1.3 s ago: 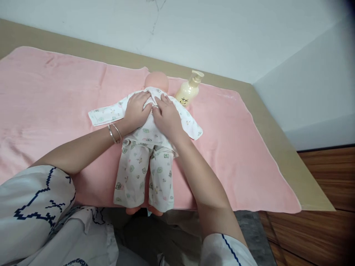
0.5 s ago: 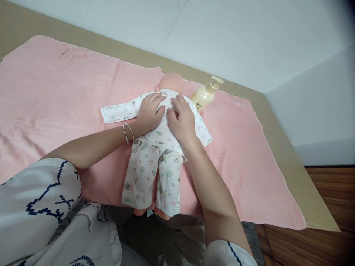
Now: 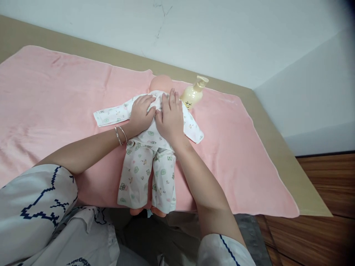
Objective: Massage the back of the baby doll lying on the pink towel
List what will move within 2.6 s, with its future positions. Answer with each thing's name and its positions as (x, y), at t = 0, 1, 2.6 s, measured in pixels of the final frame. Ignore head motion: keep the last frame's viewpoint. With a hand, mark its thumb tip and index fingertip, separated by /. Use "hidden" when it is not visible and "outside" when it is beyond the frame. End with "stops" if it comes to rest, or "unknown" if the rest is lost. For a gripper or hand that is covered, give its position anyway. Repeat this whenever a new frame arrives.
left hand: (154, 106)/(158, 100) (155, 106)/(159, 99) (155, 80)/(173, 72)
right hand: (159, 109)/(162, 93) (158, 101)/(156, 102) (145, 91)/(146, 69)

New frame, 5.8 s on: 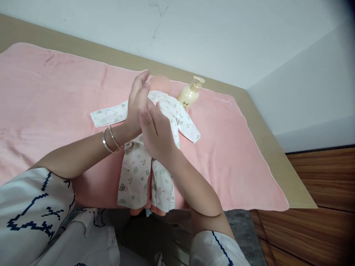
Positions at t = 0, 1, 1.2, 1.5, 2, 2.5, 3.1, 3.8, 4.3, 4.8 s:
left hand: (148, 83)/(154, 75) (150, 97)/(154, 97) (151, 98)/(154, 97) (152, 99)/(154, 96) (153, 106)/(156, 99) (154, 106)/(154, 97) (155, 106)/(152, 98) (154, 104)/(155, 97) (154, 112)/(156, 107) (153, 110)/(152, 104)
right hand: (138, 107)/(127, 103) (154, 107)/(153, 98) (158, 106)/(162, 99) (154, 107)/(153, 99) (158, 111)/(159, 100) (160, 109)/(158, 103) (160, 107)/(158, 101) (159, 108)/(159, 99) (159, 108)/(160, 96) (160, 107)/(159, 101)

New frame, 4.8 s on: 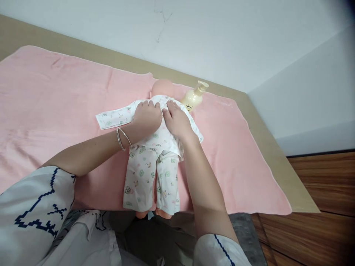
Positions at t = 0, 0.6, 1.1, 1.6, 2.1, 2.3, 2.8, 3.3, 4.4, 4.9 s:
left hand: (158, 113)/(157, 107) (159, 110)/(155, 104) (157, 109)/(155, 104) (160, 114)/(158, 108) (159, 110)/(158, 105) (158, 110)/(159, 105) (159, 109)/(162, 101) (159, 106)/(162, 100) (162, 110)/(165, 104) (190, 77)/(198, 83)
right hand: (165, 110)/(164, 104) (165, 110)/(164, 104) (166, 114)/(164, 118) (167, 107)/(162, 107) (166, 111)/(163, 116) (165, 112)/(161, 115) (170, 105)/(169, 95) (168, 106)/(165, 97) (164, 122)/(160, 108) (204, 93)/(220, 67)

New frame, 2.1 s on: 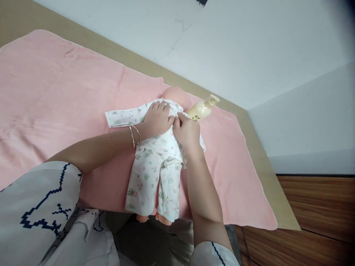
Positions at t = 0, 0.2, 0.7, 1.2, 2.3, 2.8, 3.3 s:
left hand: (170, 115)/(169, 109) (169, 115)/(170, 110) (171, 114)/(173, 107) (171, 112)/(174, 106) (174, 116)/(176, 110) (208, 89)/(213, 96) (201, 73)/(217, 81)
right hand: (177, 118)/(173, 121) (177, 119)/(171, 121) (183, 112)/(181, 102) (181, 113)/(178, 104) (175, 129)/(172, 114) (218, 106)/(238, 85) (202, 108)/(214, 92)

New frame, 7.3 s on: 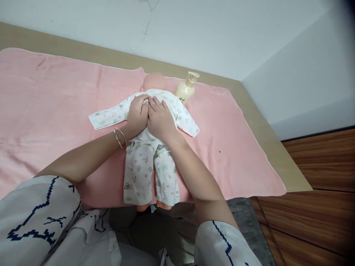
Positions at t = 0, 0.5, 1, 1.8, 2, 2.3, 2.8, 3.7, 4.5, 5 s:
left hand: (149, 99)/(151, 97) (157, 104)/(156, 99) (157, 107)/(158, 103) (157, 105)/(155, 102) (157, 102)/(155, 97) (157, 106)/(155, 107) (149, 101)/(146, 93) (152, 107)/(146, 107) (156, 107)/(156, 99) (153, 109)/(151, 100)
right hand: (149, 113)/(145, 102) (158, 102)/(160, 98) (157, 101)/(159, 93) (157, 104)/(157, 97) (157, 105)/(157, 104) (156, 104)/(157, 96) (155, 109)/(156, 100) (156, 105)/(156, 96) (158, 102)/(159, 93) (159, 105)/(159, 96)

